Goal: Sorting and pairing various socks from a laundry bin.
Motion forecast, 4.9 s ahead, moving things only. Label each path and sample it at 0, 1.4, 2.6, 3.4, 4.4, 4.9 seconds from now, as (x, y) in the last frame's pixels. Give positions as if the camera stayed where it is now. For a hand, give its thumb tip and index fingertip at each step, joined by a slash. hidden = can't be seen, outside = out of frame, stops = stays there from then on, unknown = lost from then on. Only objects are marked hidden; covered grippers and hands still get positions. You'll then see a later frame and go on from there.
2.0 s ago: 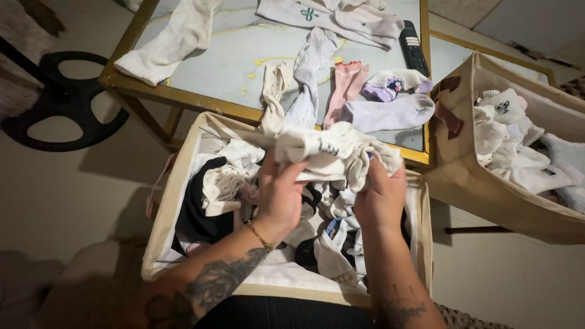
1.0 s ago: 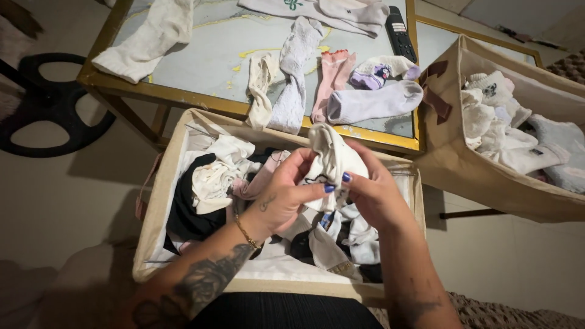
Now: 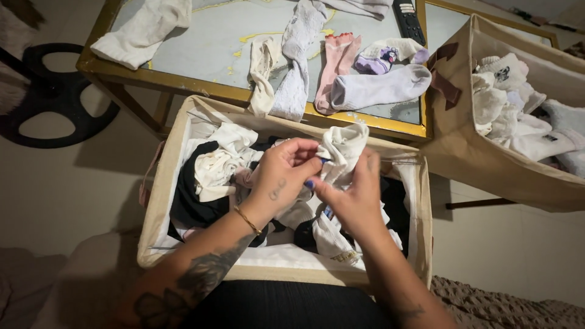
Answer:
white sock pair with black print: (341, 154) (329, 184) (332, 184) (302, 154) (526, 123) (496, 93)
left hand: (319, 162)/(320, 148) (322, 155)/(325, 158) (315, 158)/(319, 148) (272, 146)/(296, 143) (372, 119)/(379, 123) (333, 130)/(338, 128)
right hand: (314, 181)/(337, 145) (340, 175)/(320, 163) (346, 177)/(343, 169) (326, 137)/(328, 125) (546, 136)/(581, 119) (460, 131)/(445, 119)

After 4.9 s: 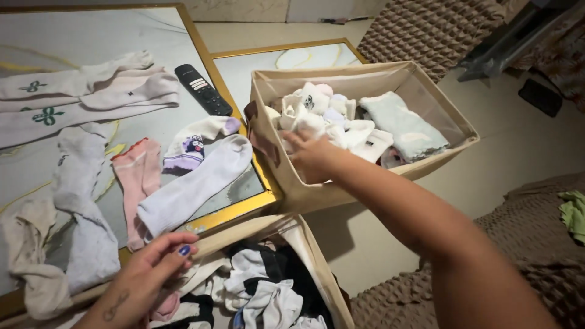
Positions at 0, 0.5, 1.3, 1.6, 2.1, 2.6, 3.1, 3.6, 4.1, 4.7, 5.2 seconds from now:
dark patterned sock bundle: hidden (299, 152) (336, 111) (366, 91) (355, 98) (345, 106) (335, 113) (325, 164) (318, 158) hidden hidden
white ankle sock with black sole: hidden hidden hidden hidden hidden hidden hidden hidden hidden (240, 261) (273, 239)
left hand: (182, 258)/(190, 245) (219, 252)/(228, 240) (216, 275)/(221, 258) (230, 268)/(232, 253) (192, 251)/(201, 236) (192, 259)/(198, 241) (201, 256)/(207, 240) (205, 259)/(208, 239) (198, 260)/(204, 242) outside/(137, 299) outside/(164, 305)
right hand: (306, 173)/(290, 165) (355, 137)/(344, 125) (338, 141)/(332, 106) (357, 114)/(377, 74) (282, 174)/(263, 158) (267, 166)/(266, 150) (349, 120)/(349, 104) (338, 155)/(330, 147) (351, 137)/(355, 119) (255, 281)/(246, 256) (293, 228)/(293, 228)

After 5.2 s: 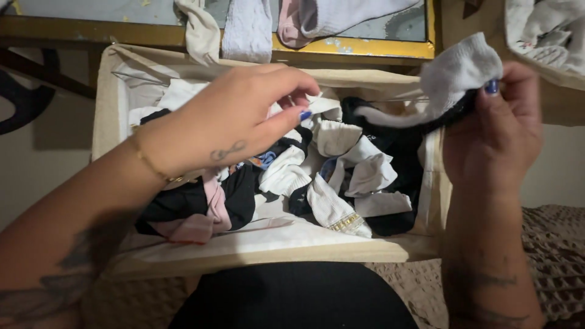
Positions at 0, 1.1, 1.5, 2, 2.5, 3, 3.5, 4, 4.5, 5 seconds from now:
white ankle sock with black sole: (450, 84) outside outside stops
beige fabric laundry bin: (272, 164) (272, 164) (275, 160) (289, 150) (271, 159) stops
pink sock with cartoon face: (260, 117) (260, 117) (260, 117) (260, 117) (260, 117) (251, 120) (299, 92) (296, 89) (332, 52) outside
lavender ankle sock: (352, 13) (352, 13) (352, 13) (352, 13) (352, 13) (352, 13) (352, 13) (352, 13) (352, 13) outside
left hand: (304, 112)/(314, 87) (117, 17)/outside (82, 81)/(69, 70) (54, 89)/(46, 33) (192, 128)/(184, 121) (226, 119)/(228, 114) (223, 117)/(234, 93) (175, 75)/(209, 66) (248, 53)/(260, 65) (326, 23)/(322, 18)
right hand: (479, 85)/(481, 85) outside (422, 108)/(445, 86) (447, 138)/(453, 131) (405, 106)/(411, 87) (291, 114)/(285, 93) (311, 85)/(304, 76) (355, 56)/(355, 73) (389, 41)/(389, 33) outside

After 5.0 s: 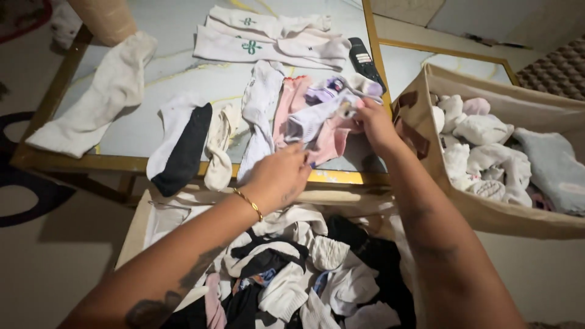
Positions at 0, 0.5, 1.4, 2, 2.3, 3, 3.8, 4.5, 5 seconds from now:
pink sock with cartoon face: (331, 137) (330, 149) (330, 163) stops
pink sock with red trim: (213, 302) (213, 302) (270, 264) (268, 242) (300, 166) (299, 86) (303, 101) hidden hidden
lavender ankle sock: (315, 117) (304, 100) stops
left hand: (307, 167)/(304, 162) (304, 169)/(296, 178) (251, 245)/(251, 245) (278, 242)/(291, 199) (274, 185)/(261, 192) (265, 69)/(267, 64) (302, 78)/(303, 72) (235, 194)/(237, 190) (264, 250)/(278, 241)
right hand: (357, 103)/(354, 109) (365, 124)/(378, 110) (299, 242)/(288, 237) (306, 237)/(296, 222) (347, 134)/(339, 118) (362, 98)/(360, 99) (323, 161)/(314, 144) (369, 274)/(377, 276) (341, 294)/(325, 268)

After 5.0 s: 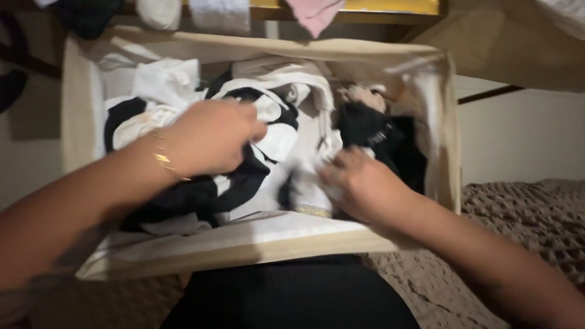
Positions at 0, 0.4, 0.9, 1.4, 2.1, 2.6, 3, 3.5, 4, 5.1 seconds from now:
beige fabric laundry bin: (261, 151) (261, 151) (261, 151) (260, 145) (268, 146) (261, 143) (255, 139) stops
black socks with logo: (384, 142) (364, 172) (343, 171) (363, 170) (301, 102) (278, 104) (282, 145) (255, 173) stops
white cable-knit sock: hidden (323, 115) (323, 115) (323, 115) (323, 115) (323, 115) (356, 107) (379, 89) (279, 65) (158, 24)
left hand: (240, 149)/(258, 138) (273, 164)/(267, 153) (258, 175)/(281, 155) (306, 151)/(341, 138) (293, 139)/(303, 120) (249, 129)/(294, 62) (237, 161)/(233, 155) (334, 106)/(357, 77) (156, 32)/(200, 25) (38, 33)/outside
right hand: (334, 196)/(318, 168) (355, 149)/(374, 102) (339, 233)/(312, 213) (450, 171)/(450, 149) (464, 180)/(474, 146) (456, 183)/(479, 145) (373, 127)/(350, 111) (466, 98)/(432, 61) (412, 61)/outside outside

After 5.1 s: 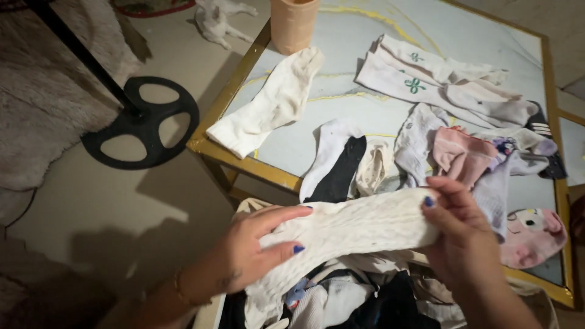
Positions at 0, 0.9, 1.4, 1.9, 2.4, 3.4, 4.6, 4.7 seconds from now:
white cable-knit sock: (343, 233) (457, 245) outside outside (422, 275) (448, 323) (314, 137) (327, 141)
plain cream crew sock: (270, 102) (272, 199) (358, 292) outside (320, 200) (281, 109) stops
left hand: (298, 241)/(308, 209) (262, 232)/(262, 185) (330, 316)/(385, 278) outside (343, 197)/(345, 188) outside/(431, 273) (299, 115)/(307, 86) (307, 136)/(304, 99)
right hand: (428, 207)/(431, 183) (520, 223)/(515, 206) outside outside (539, 290)/(522, 247) (452, 326)/(442, 291) (360, 193)/(353, 164) (365, 188)/(356, 160)

